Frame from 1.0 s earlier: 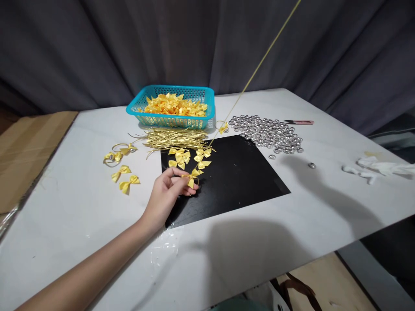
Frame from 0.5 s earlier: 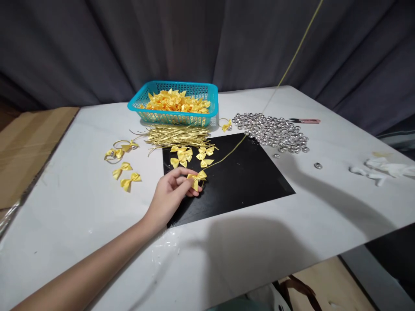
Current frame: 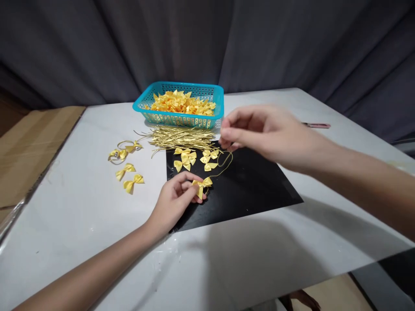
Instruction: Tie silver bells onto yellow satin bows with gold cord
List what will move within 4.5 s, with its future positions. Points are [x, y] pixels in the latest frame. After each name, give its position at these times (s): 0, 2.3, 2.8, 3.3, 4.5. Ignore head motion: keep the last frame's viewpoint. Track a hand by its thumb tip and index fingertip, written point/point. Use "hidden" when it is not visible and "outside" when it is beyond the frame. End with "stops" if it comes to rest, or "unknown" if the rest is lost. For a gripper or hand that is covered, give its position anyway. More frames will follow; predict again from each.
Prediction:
yellow satin bow with bell and gold loop: [202, 186] [203, 183] [196, 177] [193, 171] [210, 184]
thin gold thread with needle: [230, 162] hidden hidden [229, 206] hidden
left hand: [201, 184]/[203, 183] [202, 183]/[202, 181] [197, 174]/[193, 180] [193, 170]/[189, 176] [209, 185]/[199, 191]

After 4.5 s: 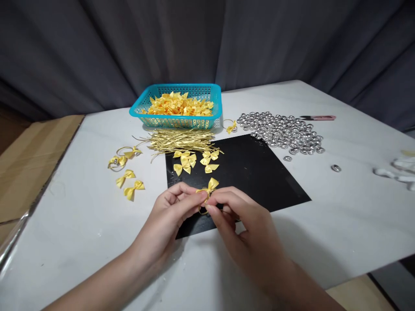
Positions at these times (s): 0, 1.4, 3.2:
yellow satin bow with bell and gold loop: [209, 189] [211, 200] [211, 216]
left hand: [208, 191]/[199, 198] [209, 198]/[185, 199] [207, 221]/[187, 210]
right hand: [211, 205]/[206, 210] [217, 230]/[210, 240] [284, 145]/[284, 143]

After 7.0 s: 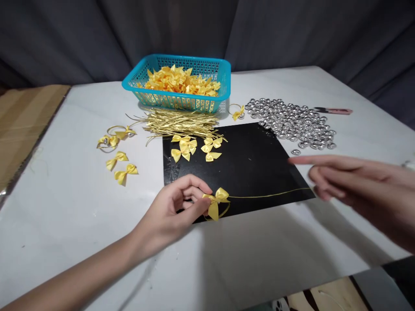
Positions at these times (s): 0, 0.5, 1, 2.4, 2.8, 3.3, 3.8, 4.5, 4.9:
yellow satin bow with bell and gold loop: [216, 201] [215, 199] [215, 197] [212, 214] [212, 212] [212, 212] [213, 213] [212, 213] [215, 207]
thin gold thread with needle: [272, 195] [257, 195] [235, 194] [274, 194] [270, 193] [245, 196] [251, 194] [240, 215] [274, 194]
left hand: [214, 194]/[209, 195] [211, 194]/[204, 195] [209, 193]/[204, 193] [205, 202]/[207, 208] [211, 208]/[207, 202] [206, 206]/[203, 202] [210, 208]/[209, 206] [210, 206]/[205, 202] [212, 203]/[214, 209]
right hand: [314, 168]/[296, 165] [253, 202]/[244, 197] [254, 198]/[241, 209] [224, 213]/[218, 215] [227, 216]/[224, 222] [229, 220]/[222, 212] [229, 219]/[222, 223] [228, 216]/[224, 210] [225, 208]/[224, 211]

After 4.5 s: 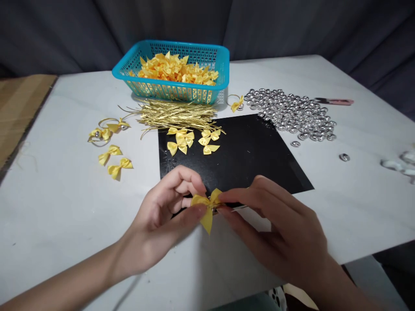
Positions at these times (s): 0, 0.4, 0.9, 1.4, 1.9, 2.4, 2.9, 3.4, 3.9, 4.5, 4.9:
yellow satin bow with bell and gold loop: [209, 206] [213, 200] [214, 202] [216, 201] [216, 193] [216, 193] [215, 195] stops
thin gold thread with needle: [239, 207] [274, 185] [273, 184] [274, 185] [237, 191] [254, 185] [255, 185] [254, 185] [254, 184] [254, 185] [258, 185]
left hand: [207, 199]/[201, 194] [210, 196]/[211, 202] [206, 198]/[208, 207] [206, 197]/[209, 208] [210, 195]/[199, 189] [211, 191]/[207, 189] [211, 192]/[210, 194] [211, 192]/[207, 194] [211, 190]/[207, 192] [208, 196]/[205, 197] [211, 195]/[208, 199]
right hand: [226, 208]/[222, 202] [223, 200]/[222, 204] [223, 203]/[220, 207] [223, 200]/[220, 204] [258, 200]/[229, 182] [231, 211]/[229, 209] [226, 206]/[225, 212] [226, 207]/[224, 209] [224, 208]/[224, 215] [226, 204]/[224, 211] [223, 207]/[221, 212]

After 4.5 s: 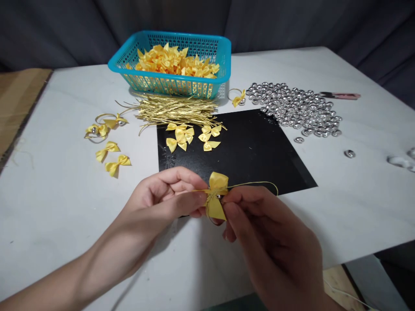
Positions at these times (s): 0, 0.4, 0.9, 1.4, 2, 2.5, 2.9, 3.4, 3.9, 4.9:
yellow satin bow with bell and gold loop: [217, 194] [215, 195] [216, 201] [218, 204] [213, 197] [216, 200] [216, 203] [219, 207] [210, 195] [215, 197]
thin gold thread with needle: [257, 182] [261, 182] [260, 182] [260, 185] [257, 187] [257, 186] [257, 185] [256, 183] [249, 185] [237, 187]
left hand: [208, 194]/[205, 196] [211, 193]/[208, 197] [210, 199]/[204, 204] [213, 201]/[206, 203] [208, 197]/[198, 205] [210, 197]/[200, 205] [207, 205]/[199, 208] [214, 220]/[205, 224] [207, 205]/[202, 206] [211, 208]/[206, 210]
right hand: [227, 203]/[225, 210] [224, 206]/[222, 211] [223, 209]/[220, 212] [227, 215]/[224, 220] [229, 214]/[225, 222] [229, 217]/[226, 224] [226, 216]/[220, 223] [224, 216]/[218, 221] [221, 206]/[215, 206] [229, 188]/[220, 180]

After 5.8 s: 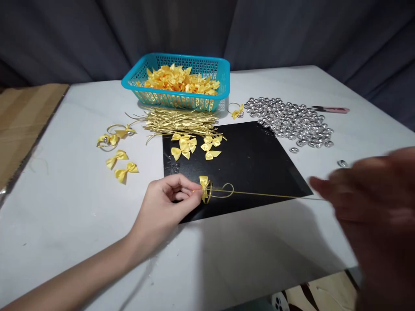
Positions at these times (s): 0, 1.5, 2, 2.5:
yellow satin bow with bell and gold loop: [205, 188] [207, 192] [211, 197] [209, 193]
thin gold thread with needle: [259, 194] hidden hidden [227, 210]

